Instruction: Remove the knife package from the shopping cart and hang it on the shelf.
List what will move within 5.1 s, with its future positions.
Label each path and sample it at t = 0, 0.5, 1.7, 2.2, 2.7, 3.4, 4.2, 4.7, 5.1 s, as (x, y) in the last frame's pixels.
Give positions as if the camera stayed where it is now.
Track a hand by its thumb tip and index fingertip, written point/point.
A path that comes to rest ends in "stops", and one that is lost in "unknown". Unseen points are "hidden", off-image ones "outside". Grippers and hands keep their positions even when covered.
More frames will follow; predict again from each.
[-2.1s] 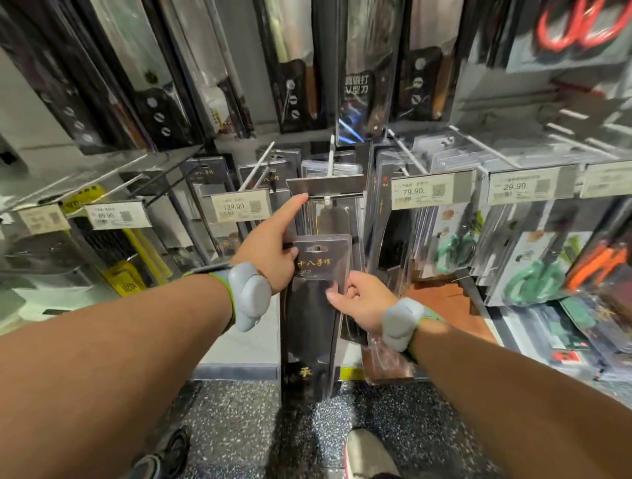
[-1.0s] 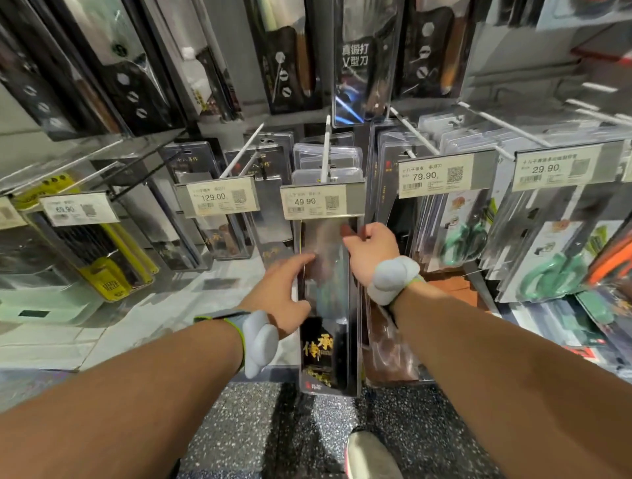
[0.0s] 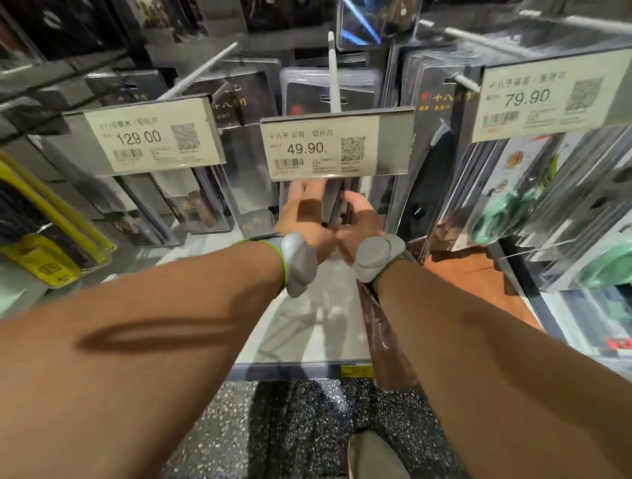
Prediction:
black cleaver package with gold lettering: (334, 202) (320, 201) hidden hidden hidden hidden hidden hidden hidden
left hand: (333, 229)/(332, 170) (211, 284)/(207, 213) unknown
right hand: (334, 230)/(346, 197) (256, 250)/(262, 211) unknown

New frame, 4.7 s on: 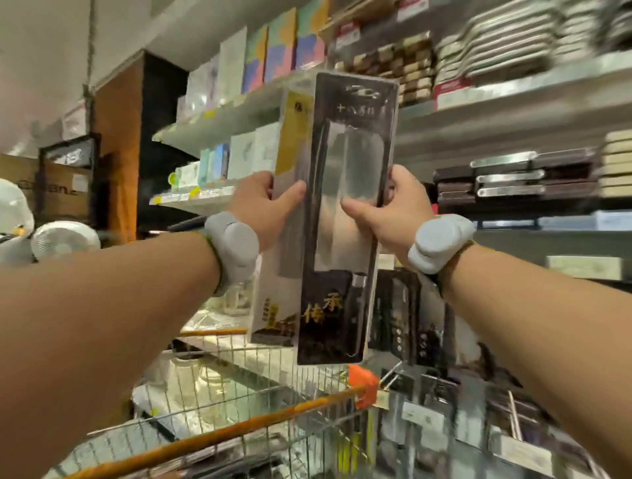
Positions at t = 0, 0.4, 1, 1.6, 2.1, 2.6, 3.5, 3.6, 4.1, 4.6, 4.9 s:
black cleaver package with gold lettering: (346, 222) (556, 378) outside outside outside outside outside outside outside outside outside
yellow and white cleaver package: (284, 222) (465, 359) outside outside outside outside outside outside outside outside outside
hinged 49.90 price tag: hidden hidden hidden outside outside outside (623, 478) (620, 477) (619, 478) outside outside
left hand: (307, 178)/(289, 199) (498, 307)/(488, 306) outside/(626, 471) outside outside outside outside/(599, 471) outside/(599, 472) outside/(598, 473) outside (522, 460)/(517, 435)
right hand: (342, 202)/(360, 176) (550, 335)/(568, 309) outside outside outside outside outside outside outside outside outside

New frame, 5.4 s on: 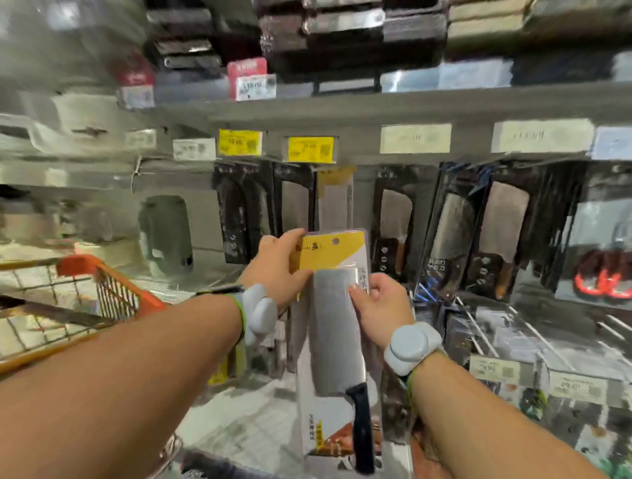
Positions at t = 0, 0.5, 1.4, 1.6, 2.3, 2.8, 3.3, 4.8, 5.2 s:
yellow and white cleaver package: (336, 348) (328, 275) (315, 256) (317, 260) (333, 224) (323, 207) stops
left hand: (310, 266)/(303, 227) (308, 202)/(295, 160) (307, 198)/(295, 161) (310, 215)/(288, 176) (328, 260)/(322, 252) (264, 231)/(262, 229) outside outside outside
right hand: (352, 286)/(354, 291) (339, 215)/(345, 223) (328, 194)/(333, 202) (331, 190)/(341, 200) (343, 230)/(346, 242) (289, 219)/(305, 217) outside outside outside

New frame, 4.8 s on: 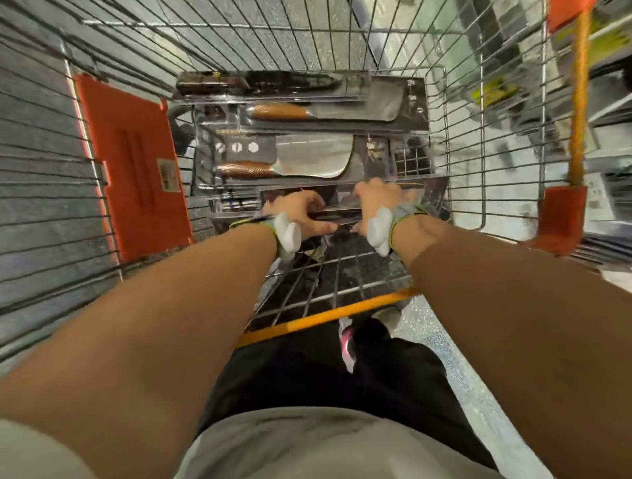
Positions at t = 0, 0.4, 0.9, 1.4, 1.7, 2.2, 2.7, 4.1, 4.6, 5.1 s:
black cleaver package with gold lettering: (336, 212) (337, 211) (361, 182) (381, 152) (530, 92) outside hidden (532, 343) (531, 338) (551, 346)
black cleaver package with gold lettering: (336, 201) (337, 200) (351, 166) (352, 103) (452, 32) outside outside (528, 309) (516, 307) (527, 320)
hinged 49.90 price tag: hidden hidden hidden hidden hidden hidden hidden (629, 336) (629, 336) outside
left hand: (340, 228)/(324, 210) (318, 235)/(307, 211) (346, 196)/(322, 191) (351, 120)/(342, 136) (440, 18)/(381, 101) outside outside (580, 319)/(549, 302) (560, 304)/(597, 312) (583, 318)/outside
right hand: (360, 242)/(358, 201) (369, 198)/(364, 198) (382, 151)/(444, 155) (378, 103)/(385, 119) (517, 36)/(507, 59) outside unknown

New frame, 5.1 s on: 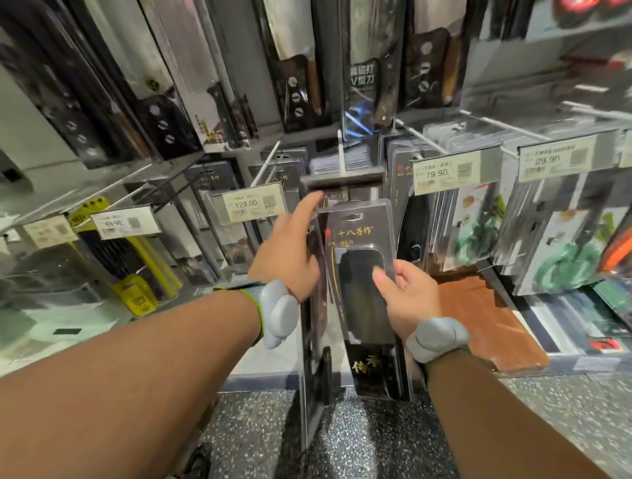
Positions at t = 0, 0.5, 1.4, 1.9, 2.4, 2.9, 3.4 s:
black cleaver package with gold lettering: (363, 298) (359, 290) (357, 260) (367, 224) hidden hidden hidden
black cleaver package with gold lettering: (314, 326) (308, 327) (317, 310) (331, 314) (349, 291) (352, 301) (356, 284)
hinged 49.90 price tag: (343, 180) (344, 175) (342, 174) (341, 174) (340, 174) (341, 199) (341, 199)
left hand: (309, 247)/(321, 186) (311, 254)/(320, 183) (312, 257)/(313, 184) (314, 251)/(319, 187) (328, 263)/(326, 186) (340, 283)/(322, 232) (343, 272)/(325, 217)
right hand: (374, 270)/(379, 286) (370, 253)/(369, 254) (363, 231)/(389, 223) (334, 293)/(343, 304) (349, 259)/(355, 268) (356, 250)/(383, 273) (362, 281)/(380, 281)

